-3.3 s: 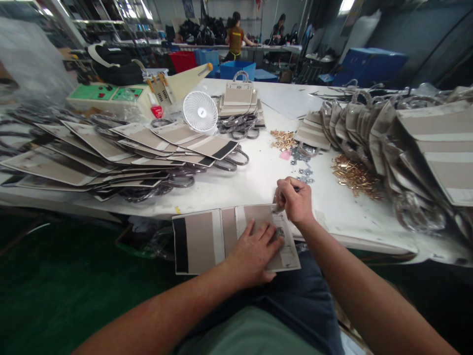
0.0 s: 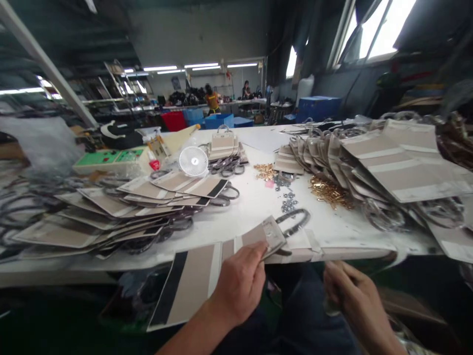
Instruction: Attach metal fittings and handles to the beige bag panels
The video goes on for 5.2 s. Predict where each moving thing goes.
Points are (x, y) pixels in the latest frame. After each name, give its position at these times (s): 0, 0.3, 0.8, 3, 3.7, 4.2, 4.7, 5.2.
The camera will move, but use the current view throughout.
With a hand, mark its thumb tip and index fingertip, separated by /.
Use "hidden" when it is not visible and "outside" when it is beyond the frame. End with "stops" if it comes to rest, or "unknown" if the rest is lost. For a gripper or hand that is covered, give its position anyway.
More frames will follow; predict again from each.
beige bag panel with handles: (218, 271) (245, 276) (282, 290) (314, 288) (313, 264) (310, 258) (311, 262) (307, 265)
metal hand tool: (331, 304) (317, 233) hidden (285, 234) (275, 240) (276, 239) (263, 233) (262, 241)
left hand: (265, 267)/(274, 246) (200, 262)/(198, 238) (245, 249)/(236, 223) (269, 289)/(272, 271) (263, 253)/(263, 261) (263, 251)/(263, 262) (264, 254)/(265, 269) (263, 253)/(265, 268)
right hand: (326, 263)/(335, 289) (297, 239)/(288, 213) (318, 209)/(314, 239) (282, 251)/(279, 244) (283, 217)/(289, 235) (269, 230)/(278, 247) (252, 223)/(264, 241) (257, 229)/(270, 245)

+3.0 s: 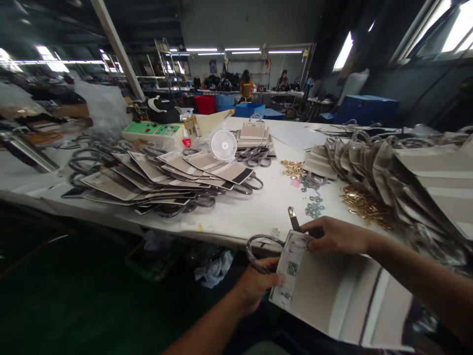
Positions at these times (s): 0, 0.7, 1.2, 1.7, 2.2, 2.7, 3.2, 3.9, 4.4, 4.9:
beige bag panel with handles: (340, 294) (337, 271) (335, 264) (335, 268) (331, 270) (336, 273) (342, 277) (338, 273) (329, 273) (322, 258)
metal hand tool: (314, 233) (301, 236) (302, 235) (290, 226) (287, 233) (316, 235) (294, 235) (302, 227) (307, 222) (318, 201)
left hand: (289, 280)/(291, 265) (282, 245)/(279, 253) (282, 243)/(279, 254) (283, 247)/(281, 261) (282, 246)/(280, 260) (282, 248)/(280, 258) (267, 242)/(261, 223) (280, 244)/(280, 229) (276, 244)/(281, 228) (273, 234)/(279, 228)
right hand: (309, 248)/(304, 241) (315, 215)/(318, 235) (295, 225)/(302, 243) (280, 213)/(289, 233) (284, 220)/(295, 240) (296, 229)/(305, 243) (290, 232)/(288, 235) (290, 237)/(286, 238) (301, 221)/(298, 221) (315, 203)/(311, 201)

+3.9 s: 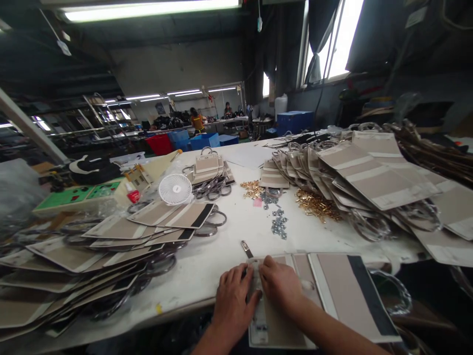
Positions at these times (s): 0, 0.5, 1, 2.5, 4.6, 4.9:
beige bag panel with handles: (318, 299) (309, 305) (298, 289) (298, 304) (313, 309) (305, 299)
metal hand tool: (273, 258) (277, 249) (282, 218) hidden (266, 262) (261, 261)
small silver backing plate: hidden hidden hidden (268, 222) (259, 269) (257, 270)
left hand: (257, 291)/(253, 269) (252, 292)/(254, 269) (248, 280)/(252, 269) (253, 284)/(252, 273) (259, 272)/(256, 272) (254, 272)/(252, 271)
right hand: (266, 274)/(263, 277) (271, 251)/(269, 251) (280, 221)/(277, 220) (271, 224)/(271, 225) (267, 234)/(279, 250) (275, 233)/(277, 248)

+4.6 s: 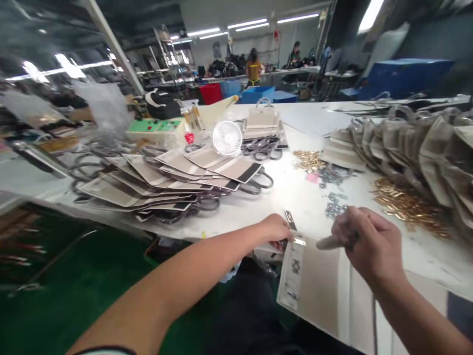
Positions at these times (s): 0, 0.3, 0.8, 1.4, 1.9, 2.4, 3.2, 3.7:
beige bag panel with handles: (362, 306) (358, 293) (355, 295) (351, 295) (353, 294) (355, 291) (301, 259) (311, 300)
metal hand tool: (333, 242) (317, 236) (303, 227) (300, 227) (301, 227) (300, 224) (330, 243) (354, 259)
left hand: (298, 242)/(294, 240) (292, 240)/(290, 238) (293, 238)/(291, 238) (294, 239)/(287, 239) (294, 235)/(288, 238) (293, 233)/(287, 235) (293, 237)/(287, 242) (274, 233)/(277, 222)
right hand: (349, 212)/(357, 237) (353, 214)/(348, 232) (297, 213)/(304, 229) (286, 220)/(298, 240) (308, 212)/(318, 234) (295, 209)/(306, 228) unknown

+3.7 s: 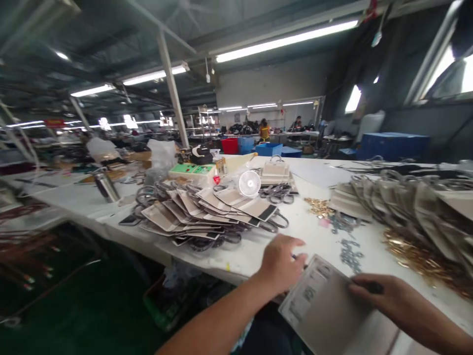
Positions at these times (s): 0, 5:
beige bag panel with handles: (340, 320) (222, 200)
metal hand tool: (372, 287) outside
right hand: (352, 288)/(353, 293) outside/(384, 344)

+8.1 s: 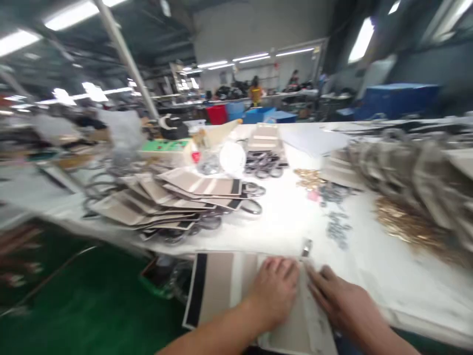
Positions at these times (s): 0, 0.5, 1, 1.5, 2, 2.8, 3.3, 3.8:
beige bag panel with handles: (255, 301) (255, 292) (256, 293) (259, 294) (256, 289) (253, 281) (254, 274) (255, 293)
metal hand tool: hidden (369, 251) (365, 245) (335, 283) (329, 289) (411, 249) (440, 245) (431, 247)
small silver backing plate: hidden (352, 245) (352, 244) (319, 288) (317, 297) (314, 293) stops
left hand: (305, 293)/(306, 271) (298, 283)/(306, 264) (300, 283)/(306, 264) (305, 288)/(308, 265) unknown
right hand: (321, 288)/(311, 270) (355, 254)/(350, 246) (356, 246)/(354, 243) (325, 291)/(321, 292) (321, 296)/(316, 296) (397, 250)/(396, 249) (426, 248)/(429, 244) (407, 249)/(410, 244)

